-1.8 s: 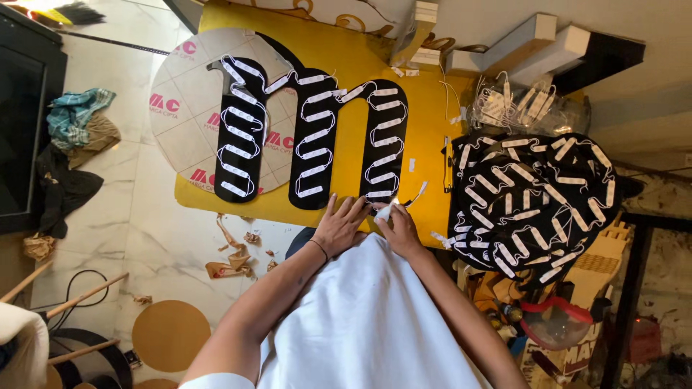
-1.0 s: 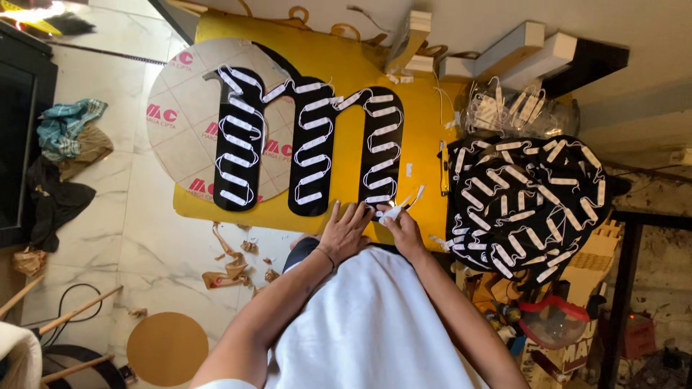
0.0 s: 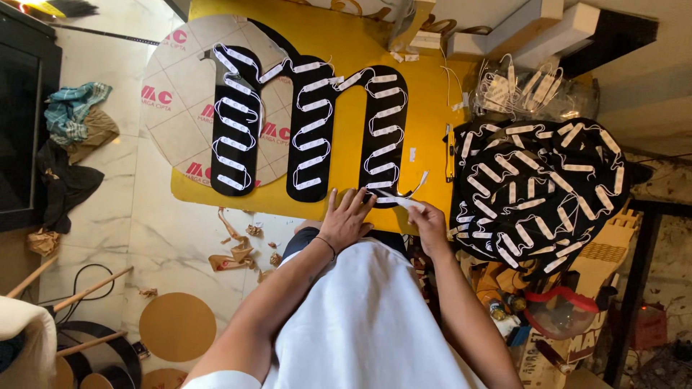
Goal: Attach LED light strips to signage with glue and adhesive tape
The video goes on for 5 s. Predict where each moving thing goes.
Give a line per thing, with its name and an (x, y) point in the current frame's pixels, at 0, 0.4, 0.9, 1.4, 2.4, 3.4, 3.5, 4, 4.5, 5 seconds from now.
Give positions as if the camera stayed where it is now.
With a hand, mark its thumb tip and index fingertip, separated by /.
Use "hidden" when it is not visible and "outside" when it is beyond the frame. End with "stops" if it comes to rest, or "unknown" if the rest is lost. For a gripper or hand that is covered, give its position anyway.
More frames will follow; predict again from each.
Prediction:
small white glue bottle: (410, 203) (413, 194) (408, 193) stops
right hand: (409, 207)/(408, 210) (421, 188)/(416, 199) (415, 185)/(412, 199) stops

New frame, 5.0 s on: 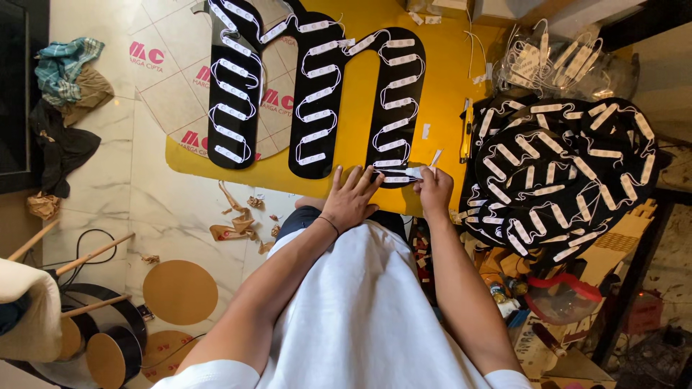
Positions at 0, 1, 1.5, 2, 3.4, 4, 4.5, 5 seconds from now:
small white glue bottle: (415, 172) (428, 187) (445, 186) stops
right hand: (423, 166)/(418, 177) (414, 189)/(420, 186) (438, 185)/(444, 177) stops

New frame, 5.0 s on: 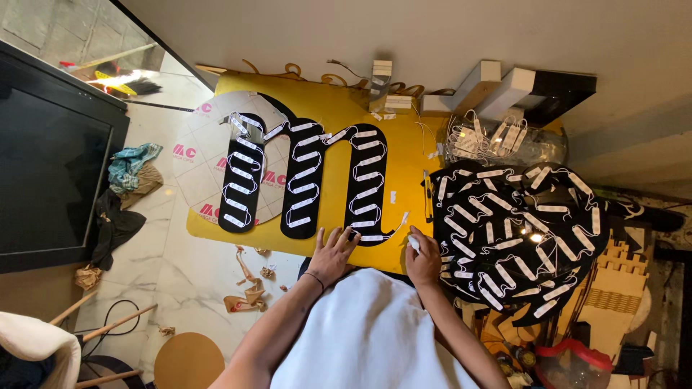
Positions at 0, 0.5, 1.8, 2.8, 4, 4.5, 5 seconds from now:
small white glue bottle: (413, 242) (413, 242) (414, 242) (414, 233) (402, 203) stops
left hand: (353, 265)/(359, 235) (352, 266)/(359, 236) (354, 266)/(357, 231) (284, 290)/(285, 290) (360, 233)/(367, 218) (357, 231)/(367, 214) (362, 232)/(372, 212)
right hand: (409, 241)/(411, 235) (409, 242)/(410, 235) (410, 242)/(411, 234) (405, 234)/(406, 227) (378, 223)/(382, 214) (374, 217)/(377, 215) (379, 214)/(379, 213)

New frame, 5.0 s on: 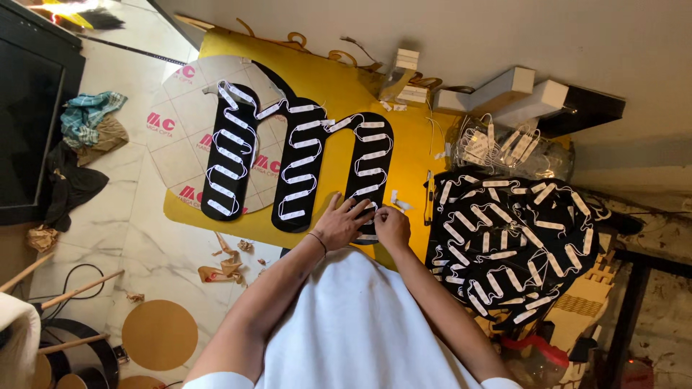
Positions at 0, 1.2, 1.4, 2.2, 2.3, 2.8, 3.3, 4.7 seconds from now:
small white glue bottle: (402, 205) (402, 205) (402, 205) (402, 205) (402, 205) (402, 205) (402, 205) (402, 234)
right hand: (379, 215)/(378, 213) (379, 220)/(377, 214) (379, 219)/(376, 216) (379, 211)/(382, 215) (379, 210)/(382, 215) (374, 211)/(381, 215) (388, 218)/(389, 224) (399, 239)/(399, 236)

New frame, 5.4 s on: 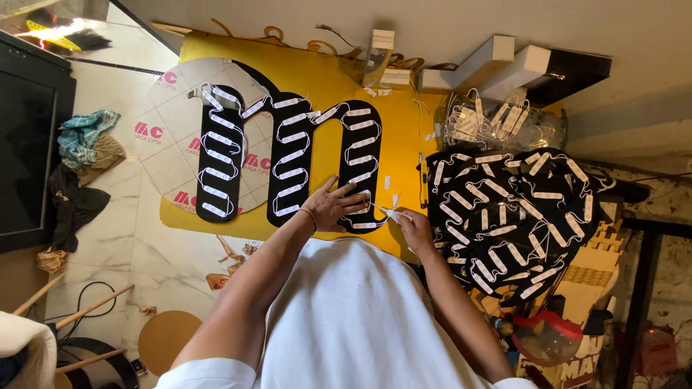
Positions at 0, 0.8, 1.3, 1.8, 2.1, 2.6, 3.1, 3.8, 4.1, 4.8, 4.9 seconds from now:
small white glue bottle: (394, 215) (392, 214) (392, 214) (392, 214) (392, 214) (394, 216) (393, 215) (406, 220) stops

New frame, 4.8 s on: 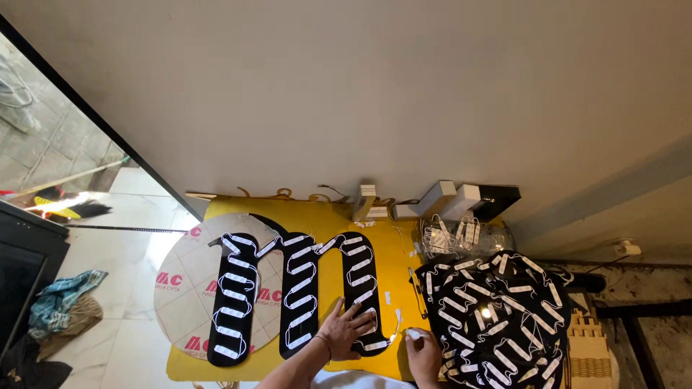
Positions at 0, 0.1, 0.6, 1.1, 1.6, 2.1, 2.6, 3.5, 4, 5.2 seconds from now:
small white glue bottle: (413, 334) (413, 335) (413, 335) (412, 334) (411, 335) (411, 334) (411, 336) (408, 317) (407, 305) (408, 301)
right hand: (407, 335)/(412, 330) (408, 335)/(412, 330) (404, 333)/(409, 329) (403, 332)/(410, 330) (401, 334)/(410, 333) (400, 332)/(409, 330) (402, 333)/(411, 329) (399, 316)/(401, 310) (396, 313)/(405, 306) (378, 327)/(374, 321)

